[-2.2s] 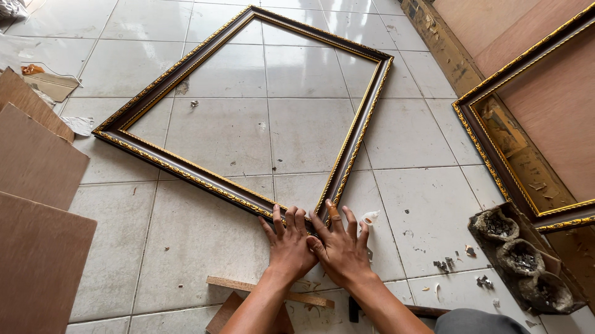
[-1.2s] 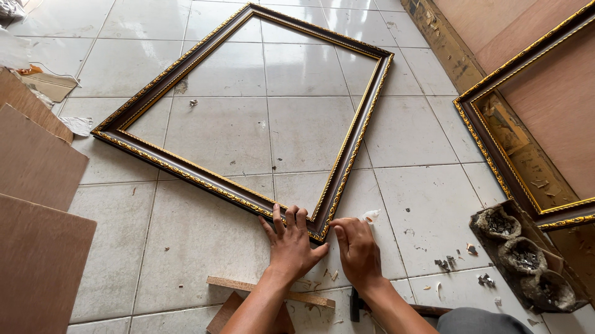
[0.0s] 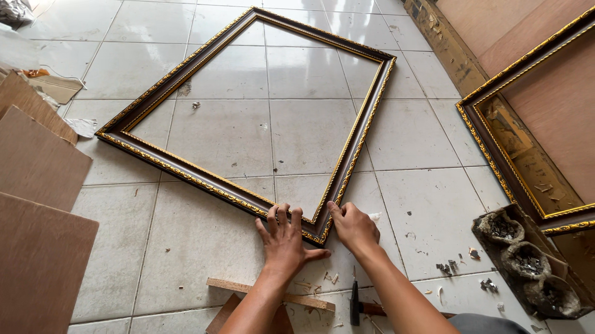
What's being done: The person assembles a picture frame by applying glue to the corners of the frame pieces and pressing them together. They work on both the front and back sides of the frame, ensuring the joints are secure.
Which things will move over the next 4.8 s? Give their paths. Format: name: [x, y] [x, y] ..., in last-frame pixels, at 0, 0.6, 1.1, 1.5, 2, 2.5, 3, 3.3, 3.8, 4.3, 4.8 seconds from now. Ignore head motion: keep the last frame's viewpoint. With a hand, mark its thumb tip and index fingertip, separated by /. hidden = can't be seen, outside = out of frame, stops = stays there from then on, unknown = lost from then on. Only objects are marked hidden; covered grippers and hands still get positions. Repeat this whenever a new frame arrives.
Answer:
dark picture frame with gold trim: [258, 118] [257, 118] [258, 117] [259, 120] [269, 119] [289, 95] stops
small metal blade: hidden hidden [368, 255] [368, 255] [368, 255] [368, 255] [361, 254] [360, 252] [333, 223] [333, 213] [303, 247]
left hand: [329, 258]/[298, 215] [327, 259]/[302, 218] [337, 238]/[301, 217] [334, 256]/[294, 206] [330, 249]/[313, 207] [306, 213]/[289, 171] [342, 281]/[342, 248] [321, 284]/[312, 254] [308, 234]/[301, 215] [302, 232]/[300, 218] [289, 230]/[295, 209]
right hand: [329, 201]/[340, 221] [331, 207]/[338, 219] [377, 232]/[398, 221] [358, 221]/[374, 204] [365, 217]/[363, 213] [372, 222]/[376, 220] [364, 263]/[371, 265] [363, 263]/[371, 264] [340, 228]/[342, 215] [337, 218]/[336, 213] [308, 253]/[307, 249]

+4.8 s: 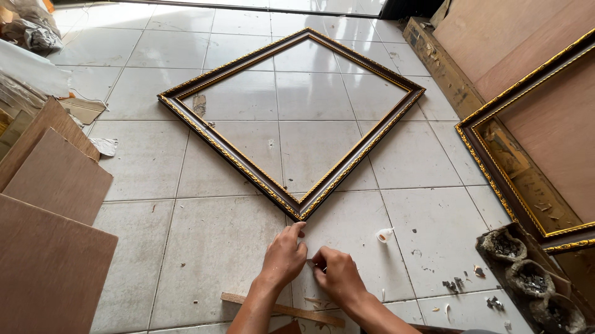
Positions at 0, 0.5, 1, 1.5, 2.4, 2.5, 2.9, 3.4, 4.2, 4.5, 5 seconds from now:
dark picture frame with gold trim: [296, 115] [296, 114] [296, 115] [303, 138] [291, 113] [289, 111] [276, 127] [276, 139] [261, 137] [261, 137] [266, 140]
small metal blade: [311, 263] hidden hidden hidden hidden hidden hidden hidden [304, 301] stops
left hand: [300, 245]/[305, 225] [296, 234]/[296, 216] [297, 216]/[295, 205] [263, 211]/[258, 203] [259, 205]/[245, 190] [258, 204]/[246, 188] [261, 204]/[251, 187] [268, 206]/[254, 191] [280, 214]/[266, 201] [304, 236]/[288, 211] [302, 236]/[281, 209]
right hand: [318, 269]/[316, 264] [315, 243]/[320, 230] [308, 211]/[314, 185] [298, 213]/[297, 187] [307, 191]/[310, 169] [326, 193]/[343, 185] [267, 211]/[291, 210] [332, 226]/[333, 202] [350, 173]/[345, 165] [352, 190]/[367, 201] [356, 230]/[372, 240]

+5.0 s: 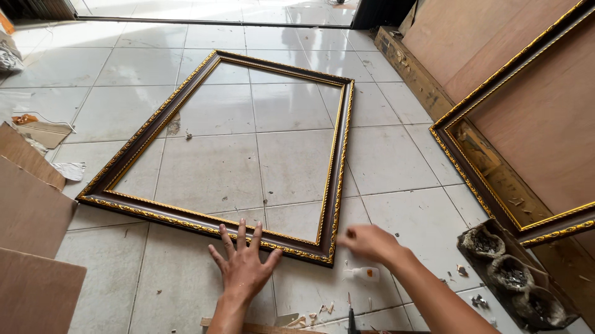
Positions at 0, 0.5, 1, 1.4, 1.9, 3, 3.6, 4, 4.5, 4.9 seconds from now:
dark picture frame with gold trim: [242, 153] [257, 125] [353, 92] outside [371, 17] [259, 161] [258, 153] [255, 156] [247, 152] [247, 153]
small white glue bottle: [364, 274] [398, 208] outside outside outside [343, 267] [345, 264] [337, 267] [333, 273] [333, 271]
left hand: [281, 250]/[259, 224] [335, 224]/[310, 207] [514, 57]/[436, 81] unknown
right hand: [336, 239]/[352, 248] [383, 205]/[381, 214] [586, 37]/[555, 53] outside outside [334, 272]/[329, 263] [337, 268]/[334, 264] [330, 272]/[331, 275] [328, 276]/[336, 287] [327, 275]/[341, 289]

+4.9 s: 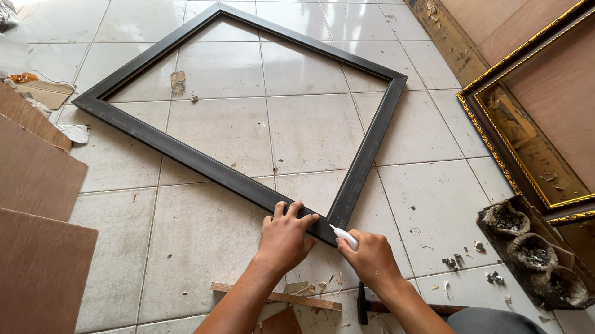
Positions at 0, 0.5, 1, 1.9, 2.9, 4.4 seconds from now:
small white glue bottle: [346, 238] [349, 244] [351, 252] [374, 228] [382, 234] [382, 234]
right hand: [339, 240]/[354, 255] [342, 246]/[356, 260] [346, 253]/[361, 269] [368, 231]/[373, 223] [323, 266]/[323, 262] [336, 225]/[334, 222]

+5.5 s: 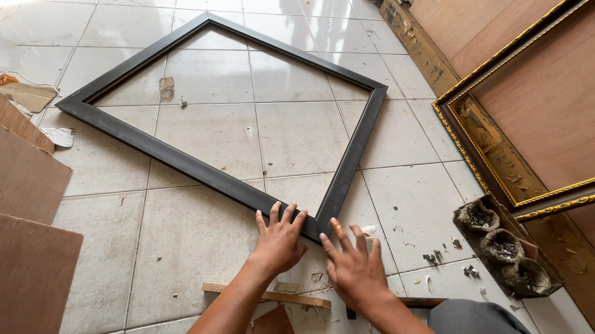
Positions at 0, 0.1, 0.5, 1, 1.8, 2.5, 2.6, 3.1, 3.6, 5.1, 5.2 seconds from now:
dark picture frame with gold trim: [238, 116] [238, 116] [239, 116] [237, 117] [246, 98] [258, 116] [263, 118] [273, 117] stops
small white glue bottle: [369, 231] [369, 231] [369, 231] [369, 231] [369, 231] [369, 231] [369, 231] [369, 231] [346, 230] [344, 241] [345, 241]
left hand: [306, 246]/[305, 211] [306, 246]/[304, 212] [306, 243]/[305, 214] [315, 252]/[303, 213] [249, 176]/[254, 184] [237, 181]/[206, 188] [245, 179]/[212, 187] [335, 266]/[336, 224] [299, 230]/[306, 216] stops
right hand: [329, 263]/[323, 234] [319, 259]/[317, 228] [324, 271]/[327, 257] [344, 216]/[319, 182] [261, 186]/[269, 164] [270, 246]/[284, 204] [288, 268]/[300, 224] [367, 244]/[385, 211] [335, 234]/[341, 240] [336, 244]/[350, 259] [336, 244]/[352, 261]

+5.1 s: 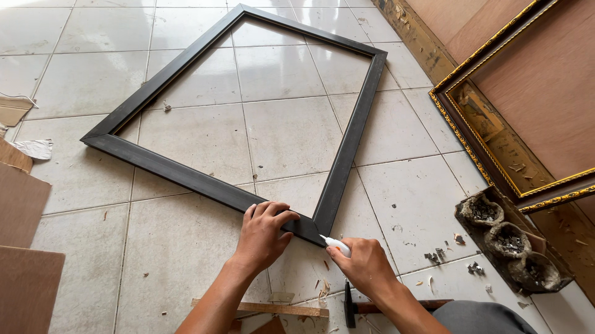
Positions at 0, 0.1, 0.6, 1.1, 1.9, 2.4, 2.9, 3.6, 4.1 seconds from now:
dark picture frame with gold trim: [255, 116] [255, 116] [252, 117] [252, 116] [244, 127] [244, 127] [246, 120] stops
small white glue bottle: [337, 245] [337, 245] [343, 254] [372, 226] stops
small brown square piece: hidden hidden hidden hidden outside outside [331, 240] [319, 229] [320, 228]
left hand: [289, 234]/[297, 219] [290, 234]/[297, 219] [290, 234]/[297, 219] [303, 251]/[311, 218] [316, 242]/[296, 270] [335, 265]/[302, 282] [301, 239]/[303, 224] [290, 243]/[300, 220] [289, 244]/[299, 220]
right hand: [329, 248]/[345, 263] [329, 248]/[347, 265] [335, 256]/[350, 273] [365, 232]/[372, 224] outside/[260, 316] outside/[300, 327] [330, 244]/[335, 229] [319, 231]/[324, 229] [318, 229]/[326, 223]

